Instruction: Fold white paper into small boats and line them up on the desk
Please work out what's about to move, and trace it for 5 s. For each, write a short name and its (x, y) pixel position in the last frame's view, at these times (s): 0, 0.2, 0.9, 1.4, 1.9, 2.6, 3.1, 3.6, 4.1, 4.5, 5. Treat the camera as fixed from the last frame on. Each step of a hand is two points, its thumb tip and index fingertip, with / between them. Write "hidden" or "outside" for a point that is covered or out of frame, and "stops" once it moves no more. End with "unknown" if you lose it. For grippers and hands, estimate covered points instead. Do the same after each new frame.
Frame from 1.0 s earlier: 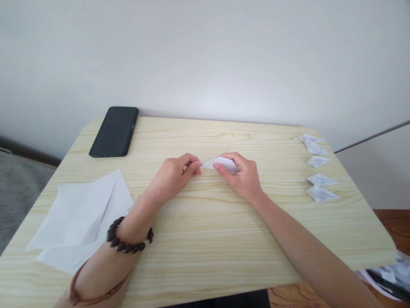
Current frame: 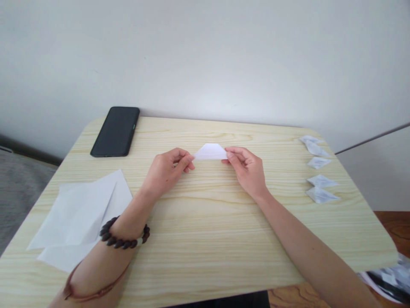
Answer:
folded white paper boat: (210, 152) (210, 152) (211, 153) (206, 158) (205, 159) (209, 165) (211, 165) (212, 171) (209, 168) stops
left hand: (194, 157)/(192, 165) (193, 156)/(191, 164) (202, 160)/(201, 151) (199, 157)/(198, 153) (206, 165)/(204, 150) (212, 163)/(213, 150) (211, 164)/(213, 153) (209, 170)/(214, 157) (208, 164)/(210, 155) (206, 164)/(208, 156) (202, 162)/(207, 155)
right hand: (227, 153)/(225, 151) (226, 153)/(225, 152) (228, 153)/(226, 151) (214, 168)/(212, 151) (210, 172)/(210, 157) (210, 171)/(207, 170) (216, 167)/(210, 164) (216, 166)/(218, 167) (219, 167)/(212, 161) (220, 168)/(212, 160) (222, 168)/(206, 167)

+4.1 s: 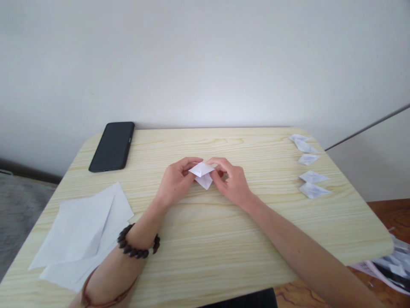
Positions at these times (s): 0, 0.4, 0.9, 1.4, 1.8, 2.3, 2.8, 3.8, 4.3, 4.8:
left hand: (202, 170)/(203, 162) (199, 171)/(201, 162) (195, 169)/(200, 162) (195, 168)/(198, 162) (197, 168)/(199, 164) (198, 168)/(201, 165) (197, 167)/(200, 166) (202, 172)/(203, 168) (203, 172)/(200, 170) (201, 169)/(199, 168)
right hand: (212, 172)/(206, 167) (213, 173)/(205, 166) (214, 173)/(200, 174) (210, 174)/(206, 163) (210, 176)/(205, 166) (212, 174)/(203, 168) stops

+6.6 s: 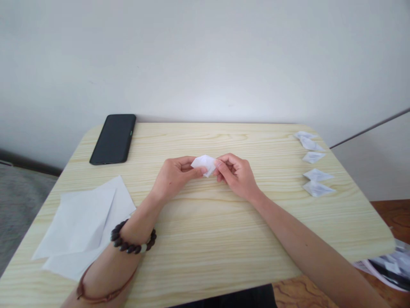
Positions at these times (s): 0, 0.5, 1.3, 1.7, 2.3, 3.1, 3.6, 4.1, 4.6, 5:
folded white paper boat: (204, 165) (206, 169) (203, 167) (208, 175) (204, 166) (207, 169) (206, 169) (207, 171) stops
left hand: (209, 168)/(206, 162) (207, 164)/(209, 170) (211, 174)/(208, 174) (214, 184)/(211, 185) (212, 170)/(209, 167) (202, 171)/(205, 170) (202, 170)/(204, 168) (202, 167)/(202, 167) (202, 166)/(203, 167) (202, 166)/(201, 164)

